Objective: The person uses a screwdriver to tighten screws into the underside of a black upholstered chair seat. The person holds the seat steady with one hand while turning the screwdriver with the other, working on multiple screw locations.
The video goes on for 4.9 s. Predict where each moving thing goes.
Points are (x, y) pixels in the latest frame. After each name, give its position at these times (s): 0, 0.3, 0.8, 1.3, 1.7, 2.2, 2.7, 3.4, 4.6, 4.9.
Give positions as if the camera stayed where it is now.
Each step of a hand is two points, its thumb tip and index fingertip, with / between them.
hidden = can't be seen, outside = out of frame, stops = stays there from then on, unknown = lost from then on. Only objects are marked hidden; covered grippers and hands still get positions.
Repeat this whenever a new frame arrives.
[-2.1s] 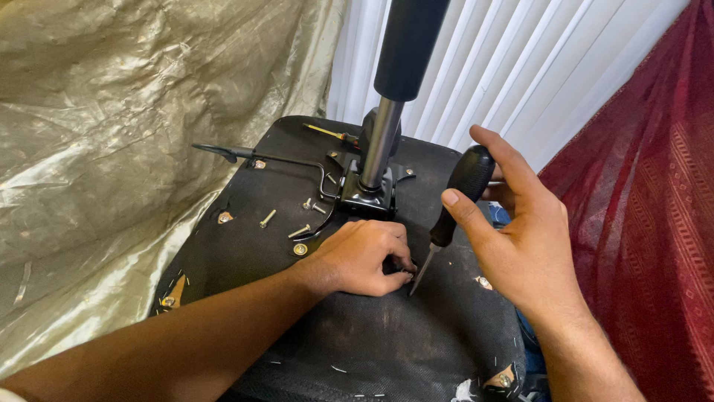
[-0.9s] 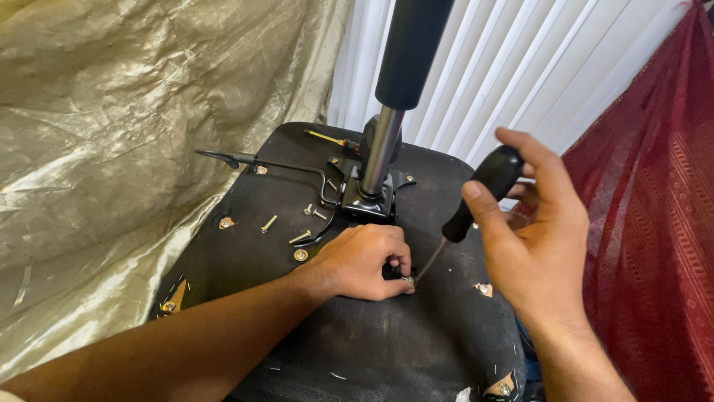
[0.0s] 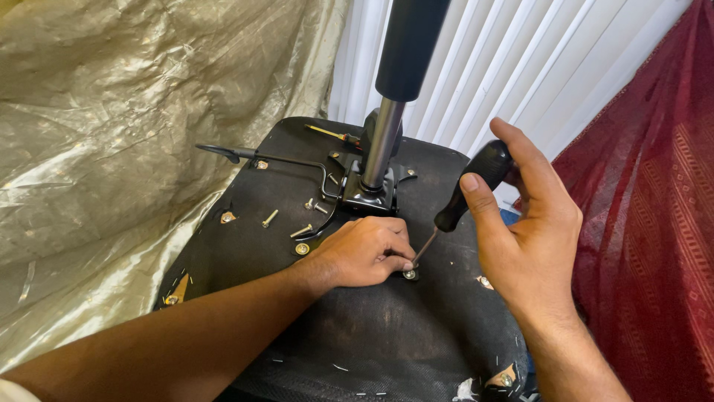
left hand: (411, 269)/(410, 264) (410, 269)/(411, 266) (413, 279)/(405, 268) (416, 277)/(426, 251) (416, 273)/(426, 250) (418, 277)/(429, 261) (427, 276)/(432, 240) (425, 279)/(430, 244) (423, 276)/(440, 258) (422, 275)/(437, 257)
right hand: (465, 179)/(497, 125) (459, 179)/(492, 127) (457, 174)/(482, 146) (468, 173)/(481, 139) (501, 169)/(500, 135) (511, 170)/(511, 124) (497, 163)/(498, 139) (479, 177)/(482, 157) (494, 167)/(498, 145) (519, 160)/(502, 131)

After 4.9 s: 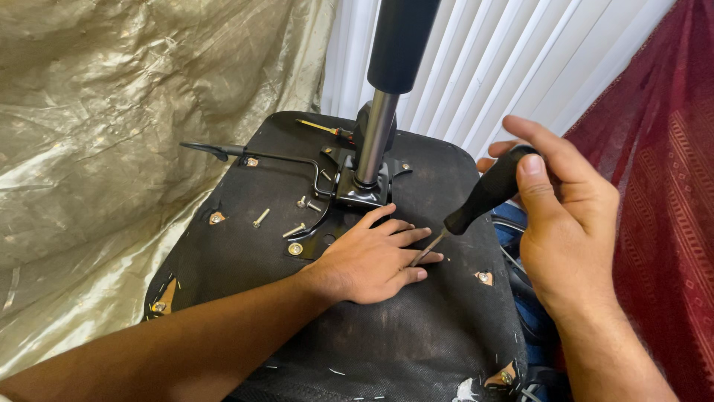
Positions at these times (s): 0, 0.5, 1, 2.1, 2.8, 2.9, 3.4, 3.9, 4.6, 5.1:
left hand: (423, 275)/(437, 255) (425, 276)/(438, 258) (425, 277)/(437, 258) (434, 275)/(437, 231) (429, 262)/(434, 231) (429, 262)/(436, 231) (428, 262)/(432, 231) (427, 265)/(433, 234) (426, 264)/(435, 232) (427, 264)/(437, 243)
right hand: (525, 154)/(506, 123) (527, 157)/(518, 122) (512, 159)/(506, 140) (537, 152)/(519, 134) (558, 153)/(522, 129) (539, 145)/(510, 129) (536, 147)/(506, 125) (540, 147)/(500, 132) (553, 146)/(522, 130) (535, 150)/(508, 132)

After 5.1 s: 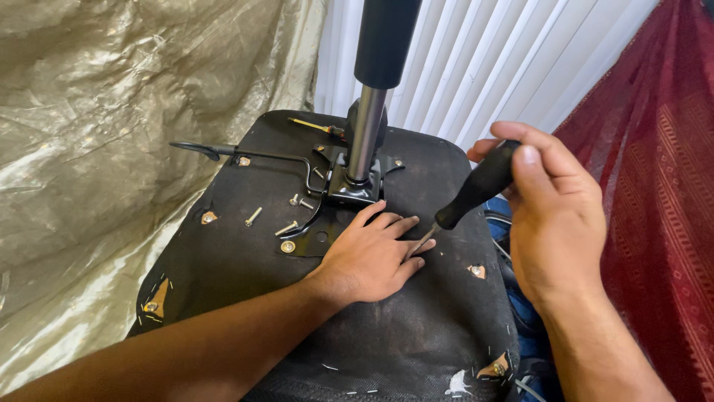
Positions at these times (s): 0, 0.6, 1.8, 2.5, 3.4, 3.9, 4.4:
right hand: (522, 147)/(496, 130) (502, 147)/(507, 127) (516, 143)/(498, 127) (527, 143)/(505, 128) (545, 147)/(514, 133) (540, 144)/(508, 137) (545, 141)/(507, 125)

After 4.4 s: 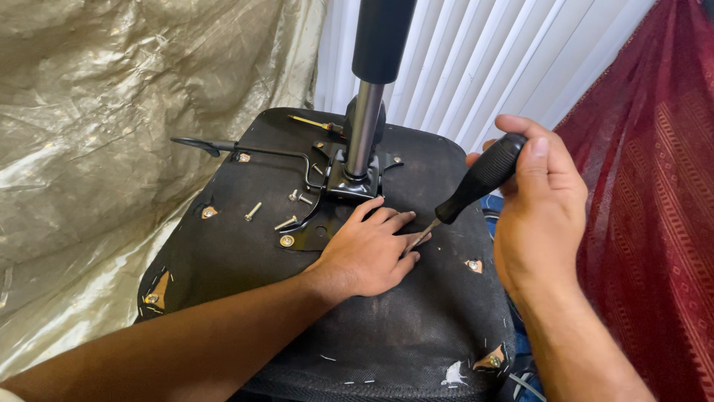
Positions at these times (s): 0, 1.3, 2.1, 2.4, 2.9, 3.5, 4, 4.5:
right hand: (539, 137)/(502, 121) (490, 145)/(492, 123) (500, 139)/(491, 130) (532, 134)/(494, 125) (529, 137)/(494, 123) (525, 135)/(486, 125) (499, 137)/(474, 132) (505, 138)/(478, 133)

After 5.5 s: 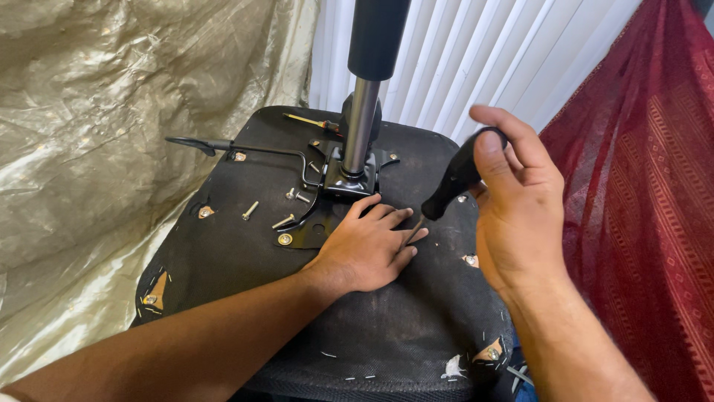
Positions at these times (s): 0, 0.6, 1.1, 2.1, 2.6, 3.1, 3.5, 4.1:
right hand: (493, 139)/(479, 117) (489, 133)/(474, 112) (465, 149)/(473, 123) (486, 146)/(480, 115) (474, 157)/(463, 121) (505, 137)/(467, 128) (489, 139)/(466, 124) (506, 134)/(477, 130)

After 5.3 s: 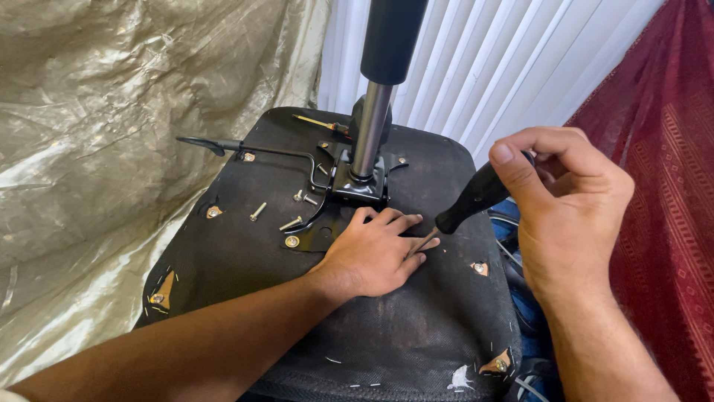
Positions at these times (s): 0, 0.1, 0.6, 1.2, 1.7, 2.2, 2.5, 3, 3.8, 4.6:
right hand: (498, 154)/(504, 147) (501, 158)/(510, 137) (515, 149)/(504, 147) (525, 150)/(493, 138) (541, 143)/(501, 131) (526, 141)/(503, 124) (548, 143)/(517, 131) (543, 146)/(521, 125) (520, 150)/(508, 140) (517, 151)/(512, 124)

